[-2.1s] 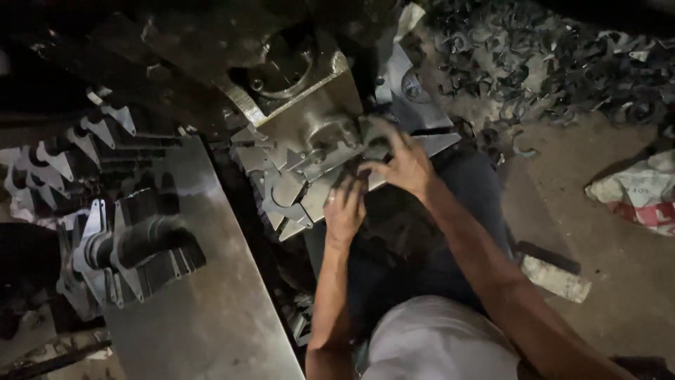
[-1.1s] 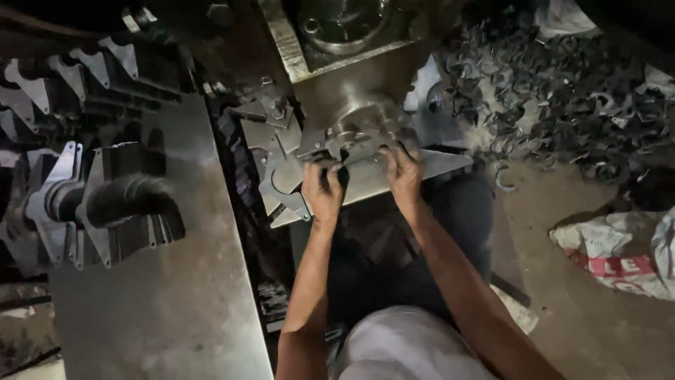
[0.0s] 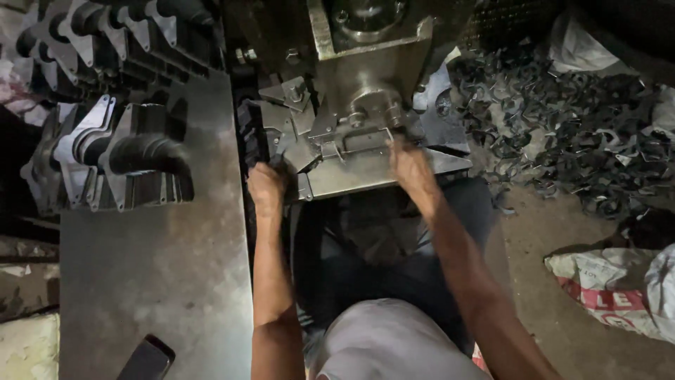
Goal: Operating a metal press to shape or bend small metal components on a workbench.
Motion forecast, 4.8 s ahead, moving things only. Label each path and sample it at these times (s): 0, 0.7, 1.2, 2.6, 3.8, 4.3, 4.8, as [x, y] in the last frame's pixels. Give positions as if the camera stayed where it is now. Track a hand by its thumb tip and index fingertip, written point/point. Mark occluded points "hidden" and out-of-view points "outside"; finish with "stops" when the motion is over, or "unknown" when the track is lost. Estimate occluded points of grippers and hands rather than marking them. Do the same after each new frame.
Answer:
flat metal bracket plate with curved notch: [276, 169] [268, 180] [315, 218] hidden [328, 182] [333, 160] [331, 160]
flat metal bracket plate with curved notch: hidden hidden [286, 170] [271, 181] stops
left hand: [278, 160]/[266, 169] [270, 177]/[262, 178] [291, 201]/[287, 203] [318, 222]/[325, 219] [330, 204]/[323, 194] [332, 198]/[326, 196] [340, 205]/[338, 199]
right hand: [396, 143]/[403, 142] [312, 237]/[309, 221] [330, 221]/[323, 226] [411, 303]/[399, 300] [360, 207]/[353, 209] [357, 175]/[351, 180] [352, 175]/[350, 182]

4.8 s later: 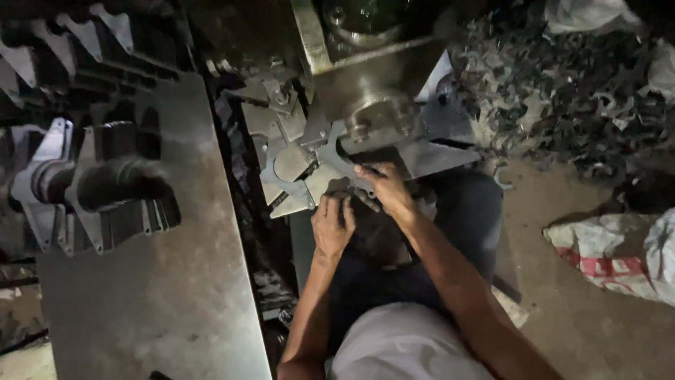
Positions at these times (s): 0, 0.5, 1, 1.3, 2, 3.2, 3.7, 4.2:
flat metal bracket plate with curved notch: [332, 156] [360, 153] [349, 159] [391, 132] [389, 129] [369, 162] [367, 159] [392, 144]
flat metal bracket plate with curved notch: [269, 177] [269, 177] [269, 177] [269, 177] [269, 177] [269, 177] [269, 177] [270, 191]
left hand: [347, 202]/[344, 197] [338, 171]/[331, 151] [340, 170]/[341, 166] [356, 189]/[355, 186] [364, 193]/[361, 191] [342, 180]/[342, 177] [340, 178]/[340, 174] [269, 187]/[257, 198]
right hand: [356, 168]/[354, 177] [389, 151]/[376, 164] [371, 193]/[362, 190] [371, 185]/[362, 176] [369, 170]/[381, 141] [399, 170]/[396, 156] [393, 167]/[391, 157] [387, 159]/[393, 151]

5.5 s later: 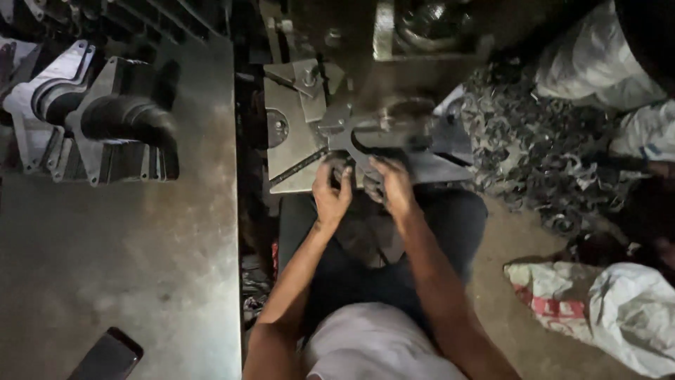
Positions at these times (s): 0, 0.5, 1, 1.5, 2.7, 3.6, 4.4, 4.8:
flat metal bracket plate with curved notch: [342, 141] [376, 156] [372, 145] [422, 128] [379, 143] [385, 150] hidden hidden
left hand: [347, 172]/[340, 166] [357, 162]/[360, 149] [360, 160]/[361, 154] [368, 175]/[367, 171] [366, 165]/[350, 146] [359, 154]/[359, 153] [327, 216]/[321, 204] [309, 247]/[305, 229]
right hand: [374, 159]/[367, 168] [394, 166]/[384, 165] [381, 186]/[374, 180] [386, 176]/[383, 161] [401, 162]/[408, 149] [410, 155]/[408, 148] [498, 158]/[505, 160] [378, 211]/[376, 201]

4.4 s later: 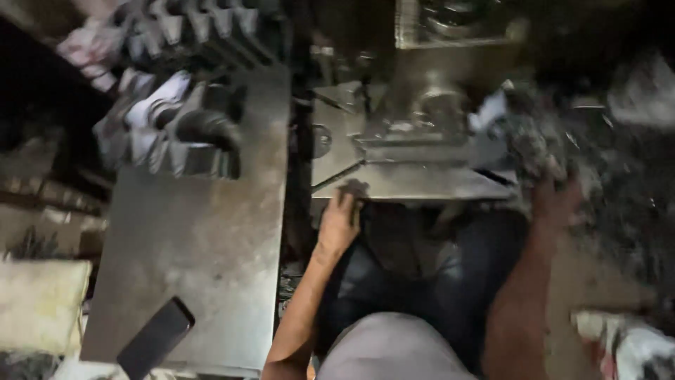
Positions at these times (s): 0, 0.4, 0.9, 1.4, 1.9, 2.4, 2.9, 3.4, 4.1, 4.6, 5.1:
stack of metal bracket plates: [188, 127] [188, 127] [188, 127] [165, 132] [163, 129] [158, 133] [168, 140] [192, 170] [210, 189] [213, 187] [215, 183]
left hand: [358, 205]/[353, 194] [338, 233]/[336, 216] [199, 194]/[172, 196] [191, 192]/[162, 178] [191, 191]/[170, 175] [183, 190]/[150, 179] [177, 198]/[159, 179] [178, 216]/[176, 210] [174, 197]/[193, 185] [176, 200]/[196, 191] [170, 200]/[193, 181]
right hand: [548, 163]/[557, 166] [409, 206]/[408, 197] [253, 201]/[252, 186] [186, 157]/[187, 147] [179, 154]/[181, 137] [165, 165]/[178, 135] [178, 168]/[186, 150] [214, 197]/[221, 177] [224, 224]/[232, 199] [231, 220]/[240, 209] [229, 177]/[234, 160]

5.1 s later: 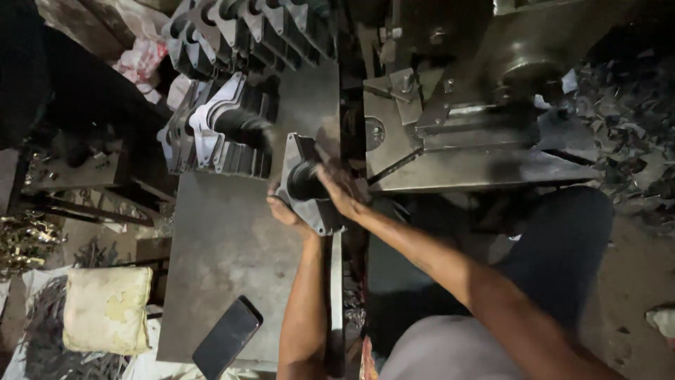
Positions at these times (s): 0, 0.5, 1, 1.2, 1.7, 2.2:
left hand: [269, 201]/[284, 181] [274, 201]/[274, 187] [269, 193]/[295, 174] [273, 192]/[298, 174] [274, 189]/[297, 172] [281, 194]/[306, 177]
right hand: [321, 175]/[320, 158] [323, 171]/[318, 165] [336, 202]/[330, 197] [329, 207]/[325, 204] [323, 211]/[325, 194] [344, 202]/[339, 192]

